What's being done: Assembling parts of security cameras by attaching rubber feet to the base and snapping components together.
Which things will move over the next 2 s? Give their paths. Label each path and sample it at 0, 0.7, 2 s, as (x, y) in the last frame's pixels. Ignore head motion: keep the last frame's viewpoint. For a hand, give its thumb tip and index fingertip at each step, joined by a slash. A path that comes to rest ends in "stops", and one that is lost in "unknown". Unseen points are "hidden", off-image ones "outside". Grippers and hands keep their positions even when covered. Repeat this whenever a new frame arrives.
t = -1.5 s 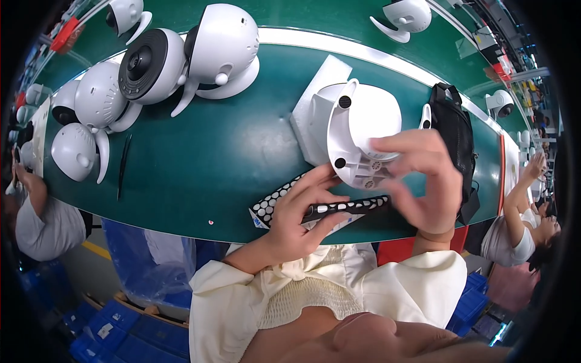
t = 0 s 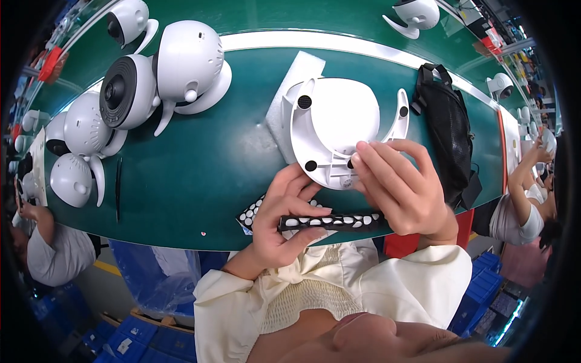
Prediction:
black strip of adhesive rubber feet: (331, 221) (335, 209) (328, 201)
left hand: (326, 229)/(327, 211) (323, 217)/(317, 201) (319, 204)/(313, 200)
right hand: (363, 182)/(366, 161) (352, 219)/(352, 193) (346, 217)/(333, 196)

